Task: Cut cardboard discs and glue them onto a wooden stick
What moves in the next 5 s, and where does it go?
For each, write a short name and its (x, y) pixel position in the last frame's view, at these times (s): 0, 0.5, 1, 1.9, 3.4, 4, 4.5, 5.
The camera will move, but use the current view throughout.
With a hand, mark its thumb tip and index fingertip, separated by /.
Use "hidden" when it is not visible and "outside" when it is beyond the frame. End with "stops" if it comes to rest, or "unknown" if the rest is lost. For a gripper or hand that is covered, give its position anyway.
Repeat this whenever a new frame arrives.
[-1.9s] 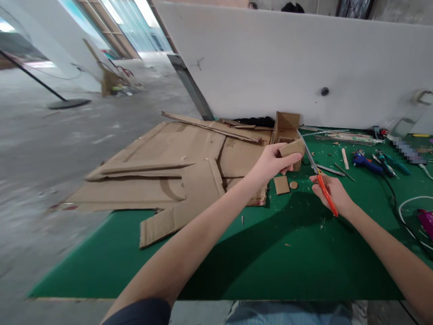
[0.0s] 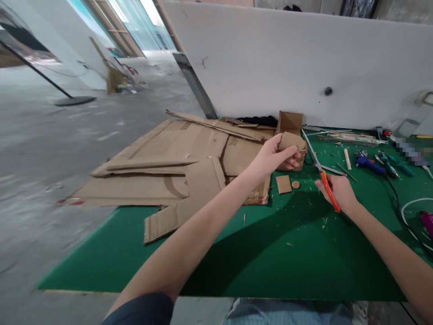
left hand: (299, 148)/(295, 146) (301, 148)/(295, 148) (304, 152)/(294, 153) (300, 148)/(295, 148) (299, 148)/(296, 147) (301, 149)/(295, 155) (298, 145)/(291, 151) (301, 149)/(297, 154)

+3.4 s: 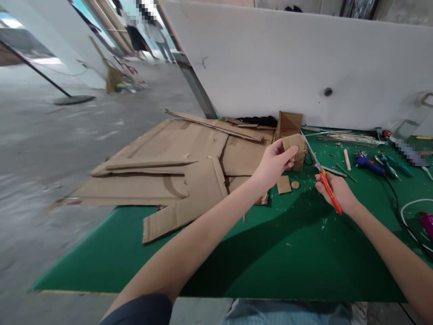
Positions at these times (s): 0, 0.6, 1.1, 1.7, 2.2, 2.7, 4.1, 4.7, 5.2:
right hand: (314, 184)/(316, 179) (314, 180)/(324, 187) unknown

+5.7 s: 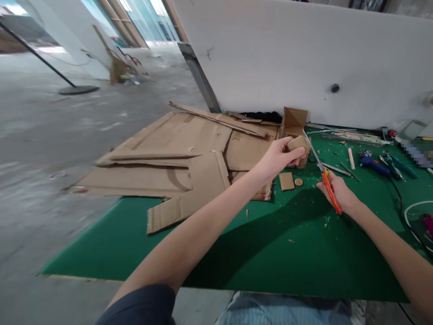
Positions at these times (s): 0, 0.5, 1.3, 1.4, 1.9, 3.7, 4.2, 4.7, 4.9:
small cardboard piece: (298, 146) (299, 148) (298, 151) (298, 152) (296, 152) (304, 145) (302, 146) (306, 149) (311, 154)
left hand: (306, 150)/(302, 150) (307, 153)/(301, 153) (305, 158)/(298, 158) (305, 159)/(300, 159) (302, 159)/(299, 159) (309, 150)/(301, 161) (308, 151)/(299, 162) (312, 156)/(302, 166) (313, 156)/(306, 164)

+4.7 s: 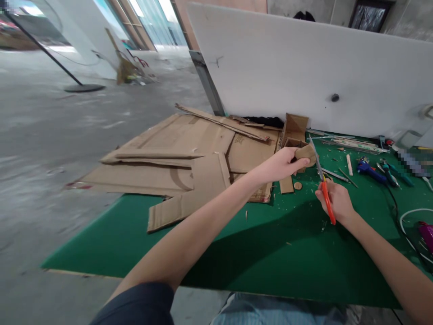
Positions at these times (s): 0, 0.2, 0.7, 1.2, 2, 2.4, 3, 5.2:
small cardboard piece: (306, 154) (310, 159) (304, 146) (307, 147) (307, 148) (302, 145) (302, 148) (308, 148)
left hand: (311, 161)/(302, 170) (313, 161)/(305, 169) (307, 151)/(305, 154) (309, 154)/(305, 162) (310, 155)/(308, 164) (306, 152)/(301, 160) (304, 155)/(300, 164) (311, 156)/(306, 164)

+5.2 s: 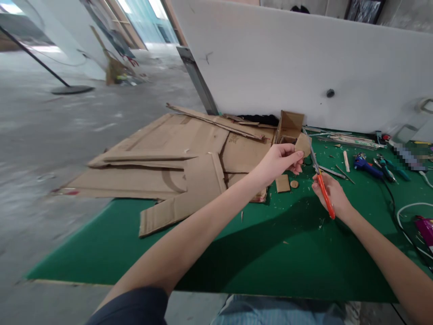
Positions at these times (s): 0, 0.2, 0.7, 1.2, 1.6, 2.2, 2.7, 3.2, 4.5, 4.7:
left hand: (306, 154)/(301, 162) (304, 154)/(301, 164) (301, 150)/(298, 154) (302, 151)/(300, 156) (303, 153)/(302, 160) (301, 149)/(298, 154) (304, 149)/(298, 157) (306, 150)/(298, 159) stops

